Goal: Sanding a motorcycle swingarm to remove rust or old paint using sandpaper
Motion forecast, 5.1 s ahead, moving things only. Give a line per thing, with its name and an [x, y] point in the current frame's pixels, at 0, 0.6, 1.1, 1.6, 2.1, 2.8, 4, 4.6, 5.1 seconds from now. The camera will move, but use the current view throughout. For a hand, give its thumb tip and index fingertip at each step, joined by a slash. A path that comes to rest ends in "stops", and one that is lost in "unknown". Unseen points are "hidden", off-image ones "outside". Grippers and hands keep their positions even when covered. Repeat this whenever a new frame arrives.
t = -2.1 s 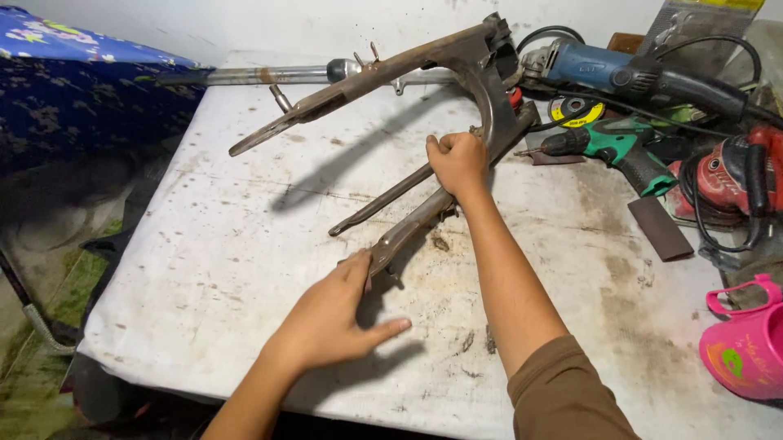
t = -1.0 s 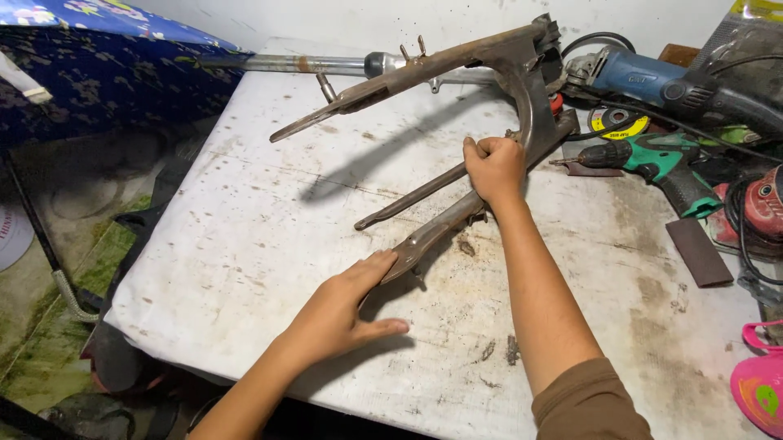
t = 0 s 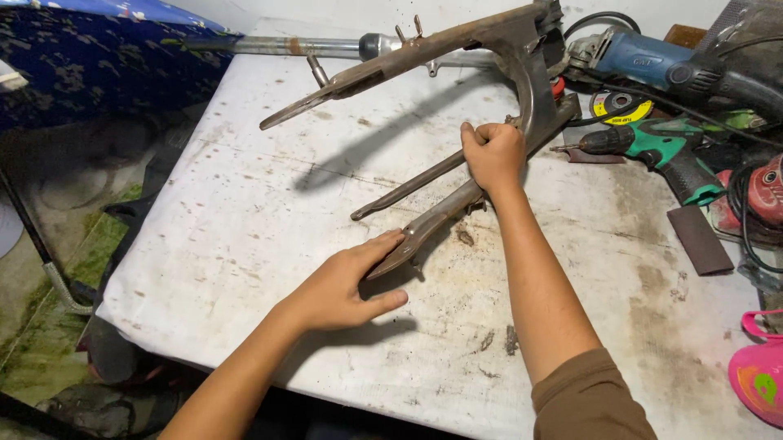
left hand: [405, 298]/[402, 236] [395, 331]/[383, 250] [421, 278]/[404, 234] [398, 336]/[378, 256] [399, 339]/[391, 259] [398, 329]/[396, 255] [406, 280]/[391, 236] [381, 332]/[375, 252] [370, 329]/[372, 256]

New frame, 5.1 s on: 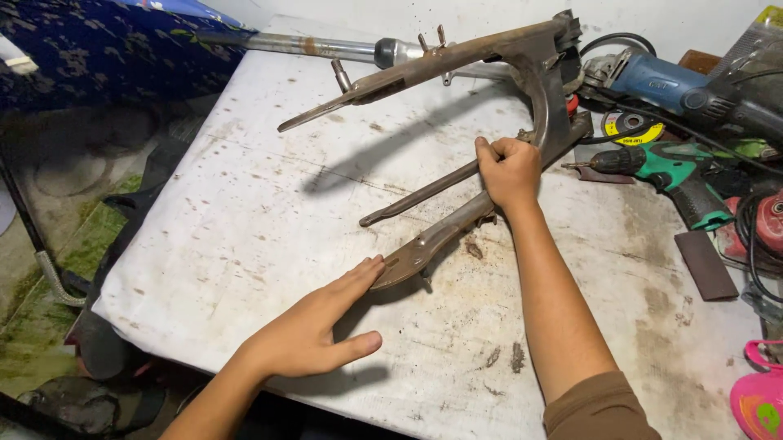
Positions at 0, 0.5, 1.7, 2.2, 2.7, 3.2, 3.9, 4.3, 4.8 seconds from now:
folded brown sandpaper: hidden hidden hidden hidden hidden hidden [356, 306] [380, 284] [366, 309]
left hand: [378, 341]/[383, 265] [389, 351]/[387, 267] [395, 310]/[399, 257] [389, 269]/[407, 247] [392, 332]/[400, 264] [403, 331]/[402, 258] [349, 328]/[371, 272] [361, 297]/[396, 248] [340, 327]/[371, 273]
right hand: [480, 139]/[498, 172] [480, 138]/[500, 171] [483, 143]/[491, 172] [483, 146]/[493, 174] [482, 142]/[500, 173] [482, 142]/[497, 172] [468, 174]/[477, 188] [468, 172]/[476, 187] [466, 171]/[479, 192]

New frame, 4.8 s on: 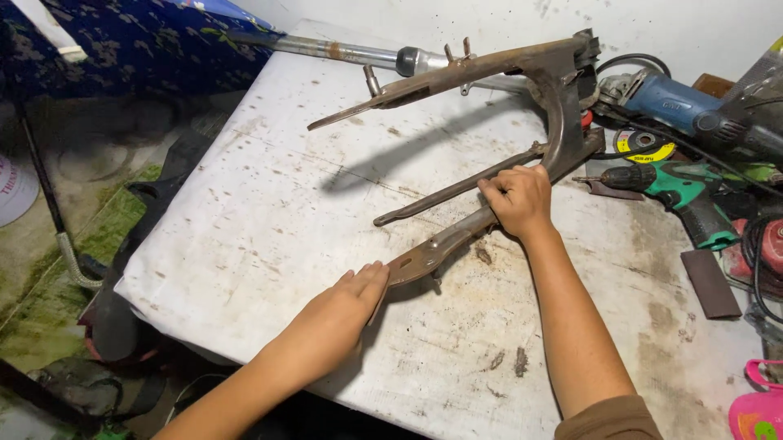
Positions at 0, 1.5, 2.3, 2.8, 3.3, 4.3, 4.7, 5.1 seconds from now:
folded brown sandpaper: [377, 306] [387, 297] [388, 293] hidden hidden hidden hidden hidden
left hand: [351, 321]/[384, 271] [422, 344]/[419, 262] [430, 319]/[427, 252] [450, 348]/[411, 262] [443, 340]/[426, 257] [425, 360]/[408, 264] [428, 359]/[406, 268] [431, 351]/[409, 265]

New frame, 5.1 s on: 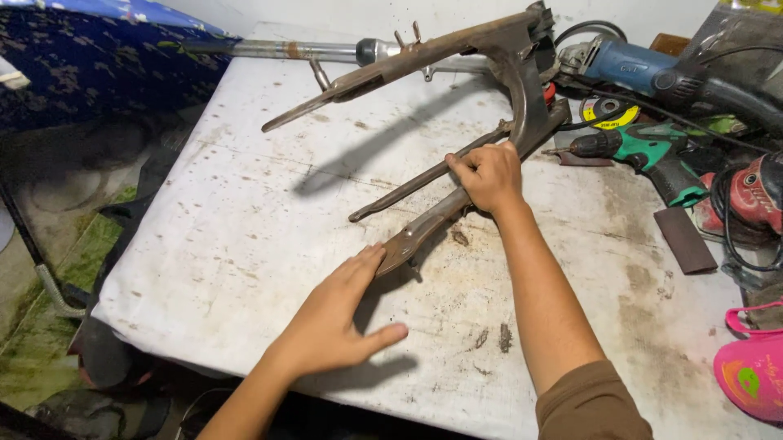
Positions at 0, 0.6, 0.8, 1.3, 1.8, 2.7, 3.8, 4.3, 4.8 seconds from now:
left hand: [408, 336]/[383, 255] [415, 281]/[396, 228] [410, 343]/[384, 254] [421, 318]/[394, 241] [433, 306]/[400, 239] [437, 331]/[393, 247] [426, 287]/[397, 236] [402, 310]/[392, 242] [392, 326]/[388, 252]
right hand: [446, 155]/[466, 179] [448, 155]/[455, 166] [448, 155]/[459, 177] [447, 155]/[455, 173] [447, 155]/[465, 178] stops

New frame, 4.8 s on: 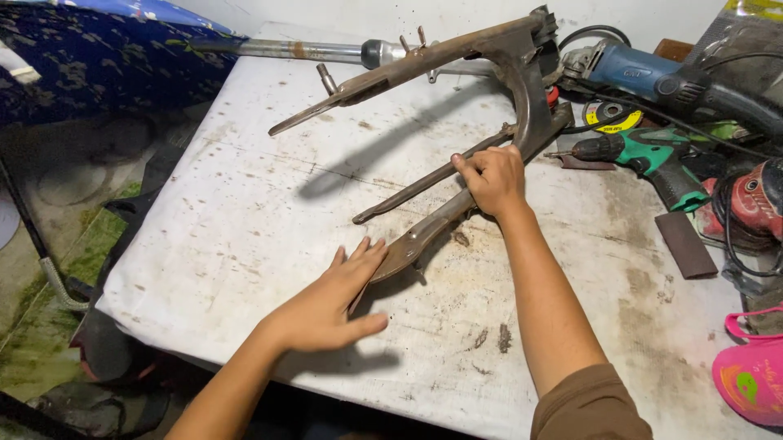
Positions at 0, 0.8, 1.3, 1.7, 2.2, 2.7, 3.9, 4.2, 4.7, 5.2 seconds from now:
folded brown sandpaper: [357, 297] hidden hidden hidden hidden hidden [373, 252] [360, 235] [381, 260] [398, 266]
left hand: [391, 322]/[388, 250] [422, 297]/[398, 240] [409, 310]/[405, 251] [418, 321]/[413, 249] [403, 320]/[398, 257] [366, 293]/[409, 251] [358, 294]/[361, 228] [352, 265]/[359, 254] [355, 273]/[381, 251] [393, 269]/[406, 259]

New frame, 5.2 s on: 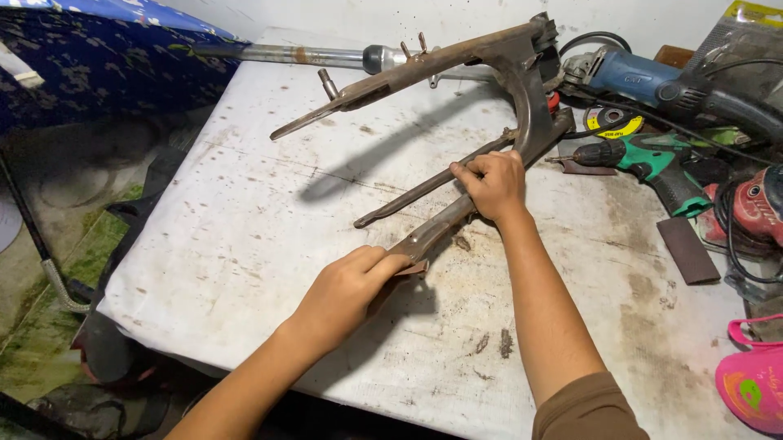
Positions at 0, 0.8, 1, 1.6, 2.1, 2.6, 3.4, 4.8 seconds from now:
folded brown sandpaper: [399, 273] [366, 277] [404, 266] [388, 268] [414, 261] [395, 271] [379, 282] [402, 266]
left hand: [394, 276]/[407, 266] [371, 283]/[385, 274] [400, 278]/[410, 267] [380, 281]/[395, 268] [406, 271]/[420, 258] [384, 287]/[402, 265] [361, 299]/[382, 273] [401, 276]/[416, 263]

